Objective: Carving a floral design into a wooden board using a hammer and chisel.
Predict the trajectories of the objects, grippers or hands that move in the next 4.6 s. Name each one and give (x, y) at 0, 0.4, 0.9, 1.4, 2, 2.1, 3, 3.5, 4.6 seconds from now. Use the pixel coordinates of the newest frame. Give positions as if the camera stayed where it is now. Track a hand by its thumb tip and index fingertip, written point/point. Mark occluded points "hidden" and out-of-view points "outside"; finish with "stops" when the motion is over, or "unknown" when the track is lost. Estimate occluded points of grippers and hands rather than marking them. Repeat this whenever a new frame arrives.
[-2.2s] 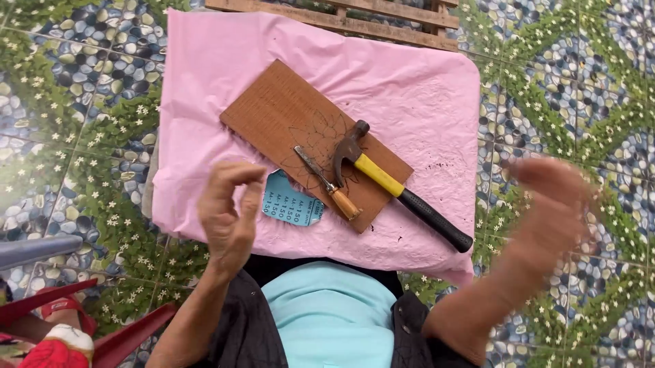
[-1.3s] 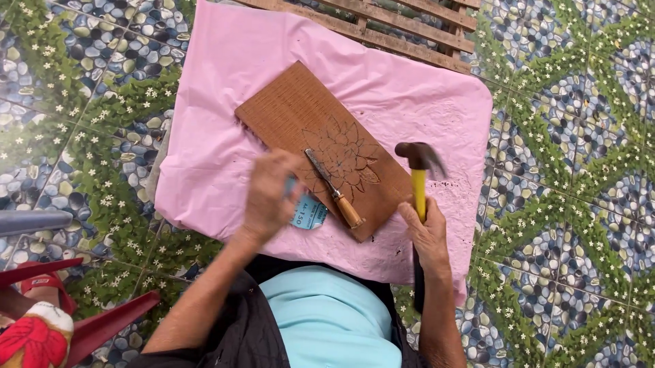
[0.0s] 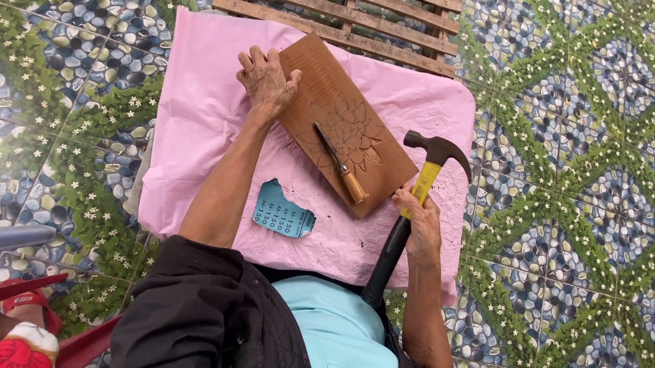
claw hammer with yellow and black handle: (414, 199) (413, 194) (423, 212) (398, 205) (396, 200) (396, 199) (395, 197) (417, 195) (398, 212)
wooden-handled chisel: (342, 167) (342, 167) (342, 167) (342, 167) (342, 167) (342, 167) (332, 157) (324, 126) (316, 131)
left hand: (296, 74)/(276, 63) (308, 78)/(283, 48) (201, 97)/(169, 74) (172, 110)/(164, 106) (158, 102)/(157, 99) (158, 108)/(158, 104) (345, 182)/(368, 176) (312, 103)/(320, 87) (295, 97)/(301, 100)
right hand: (401, 192)/(406, 187) (395, 190)/(402, 185) (416, 203)/(408, 209) (401, 194)/(386, 189) (389, 207)/(384, 198) (388, 207)/(384, 196) (388, 203)/(381, 195) (405, 208)/(400, 205) (390, 214)/(383, 211)

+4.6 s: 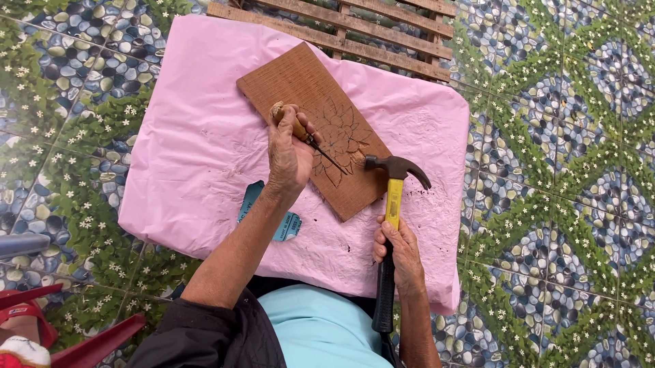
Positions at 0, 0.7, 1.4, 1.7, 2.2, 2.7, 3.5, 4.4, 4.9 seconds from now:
claw hammer with yellow and black handle: (392, 220) (393, 220) (391, 219) (392, 219) (392, 219) (392, 220) (488, 227) (497, 240) (477, 231)
wooden-handled chisel: (309, 139) (303, 140) (328, 141) (357, 144) (379, 152) (383, 156) (385, 170) (384, 165) (377, 164)
left hand: (286, 106)/(293, 108) (278, 104)/(278, 114) (340, 128)/(341, 127) (385, 142)/(380, 140) (403, 158)/(397, 147) (409, 161)/(402, 151) (418, 163)/(407, 169) (414, 152)/(405, 161) (407, 151)/(398, 163)
right hand: (385, 221)/(378, 218) (386, 221)/(378, 219) (384, 222)/(378, 220) (384, 221)/(378, 219) (384, 222)/(378, 220) (385, 222)/(378, 219) (458, 241)/(452, 233) (478, 255)/(469, 248) (462, 250)/(454, 248)

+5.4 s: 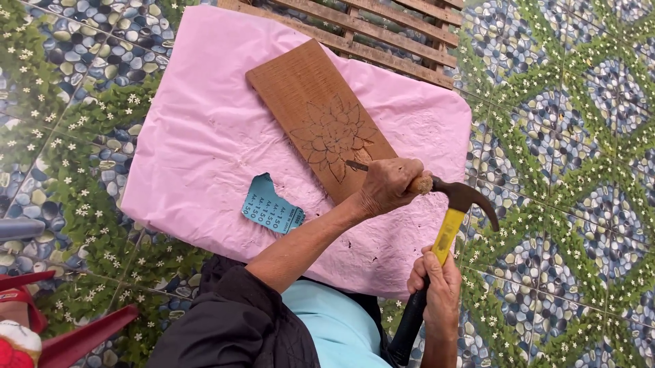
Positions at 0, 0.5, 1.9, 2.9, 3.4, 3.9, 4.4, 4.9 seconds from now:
claw hammer with yellow and black handle: (441, 247) (438, 247) (551, 216) (486, 204) (518, 191) (484, 194) (533, 180) (477, 190)
wooden-handled chisel: (390, 175) (387, 174) (381, 158) (371, 150) (371, 151) (373, 151) (371, 150) (366, 142)
left hand: (426, 172)/(411, 178) (422, 169)/(408, 173) (405, 148)/(398, 153) (401, 139)/(391, 133) (403, 139)/(390, 143) (402, 144)/(393, 145) (401, 139)/(391, 141) (391, 133)/(386, 131)
right hand: (430, 253)/(424, 252) (426, 252)/(422, 251) (500, 236)/(496, 235) (464, 228)/(458, 225) (496, 222)/(490, 217) (473, 219)/(478, 214) (512, 212)/(508, 209) (473, 216)/(479, 220)

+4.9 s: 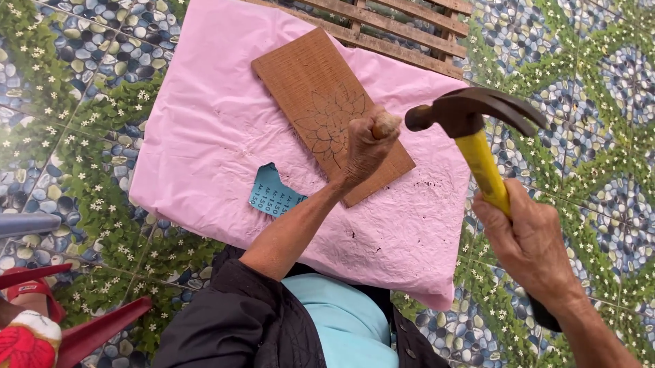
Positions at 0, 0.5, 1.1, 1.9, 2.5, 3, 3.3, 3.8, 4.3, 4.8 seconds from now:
claw hammer with yellow and black handle: (487, 181) (491, 206) (506, 215) (495, 216) (509, 192) (487, 189) (476, 199) (495, 196) (477, 204) (598, 223)
wooden-handled chisel: (374, 134) (341, 119) (380, 126) (386, 135) (382, 149) (379, 147) (381, 149) stops
left hand: (399, 125)/(394, 123) (365, 104)/(356, 119) (413, 121)/(386, 129) (415, 131)/(400, 140) (414, 137)/(403, 139) (408, 136)/(400, 136) (411, 138)/(400, 139) (412, 136)/(405, 142) (408, 145)/(399, 141) (408, 138)/(397, 147)
right hand: (483, 207)/(489, 212) (481, 231)/(473, 231) (493, 239)/(483, 237) (483, 240)/(474, 237) (497, 222)/(490, 217) (480, 214)/(482, 214) (468, 222)/(461, 224) (484, 225)/(480, 234) (468, 226)/(463, 228) (527, 229)/(518, 244)

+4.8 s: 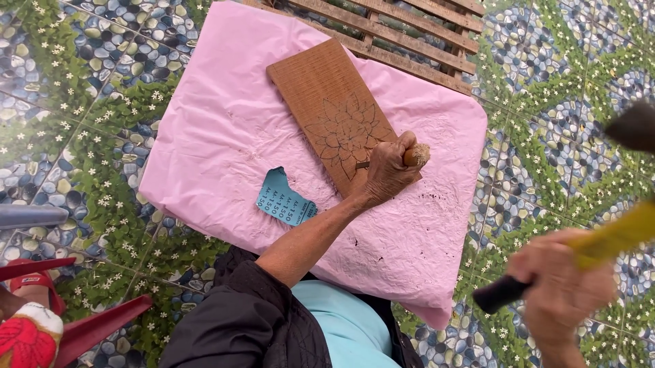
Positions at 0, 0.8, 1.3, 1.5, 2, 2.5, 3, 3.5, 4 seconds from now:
claw hammer with yellow and black handle: (609, 242) (529, 216) (508, 206) (537, 212) (510, 234) (510, 242) (505, 245) (518, 233) (524, 213)
wooden-handled chisel: (395, 159) (394, 157) (394, 157) (394, 157) (402, 175) (357, 118) (363, 126) (394, 159) (394, 159)
left hand: (419, 148)/(408, 156) (421, 145)/(405, 153) (425, 144)/(408, 153) (423, 144)/(411, 155) (443, 177)/(431, 173) (383, 106)/(372, 118) (390, 116)/(369, 133) (424, 150)/(410, 153) (422, 149)/(409, 156)
right hand: (537, 245)/(527, 259) (513, 245)/(501, 248) (494, 228)/(486, 234) (507, 234)/(497, 237) (491, 253)/(482, 253) (490, 261)/(481, 261) (485, 263)/(476, 262) (500, 255)/(490, 256) (508, 237)/(499, 240)

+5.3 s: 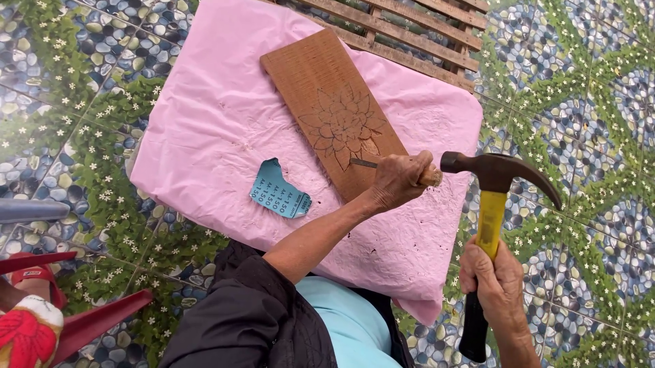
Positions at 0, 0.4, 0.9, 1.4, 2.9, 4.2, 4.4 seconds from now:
claw hammer with yellow and black handle: (489, 231) (491, 241) (486, 244) (522, 234) (476, 208) (498, 240) (490, 239)
wooden-handled chisel: (397, 171) (369, 126) (364, 123) (383, 151) (378, 152) (360, 133) (345, 120)
left hand: (430, 165)/(422, 166) (393, 113)/(384, 129) (391, 112)/(370, 129) (411, 143)/(402, 145) (410, 142)/(396, 152) (383, 125)/(371, 139) (370, 112)/(352, 124)
right hand: (475, 249)/(467, 250) (476, 256)/(468, 256) (471, 259)/(465, 258) (500, 253)/(490, 257) (469, 233)/(469, 238) (481, 258)/(470, 258) (475, 257)/(465, 258)

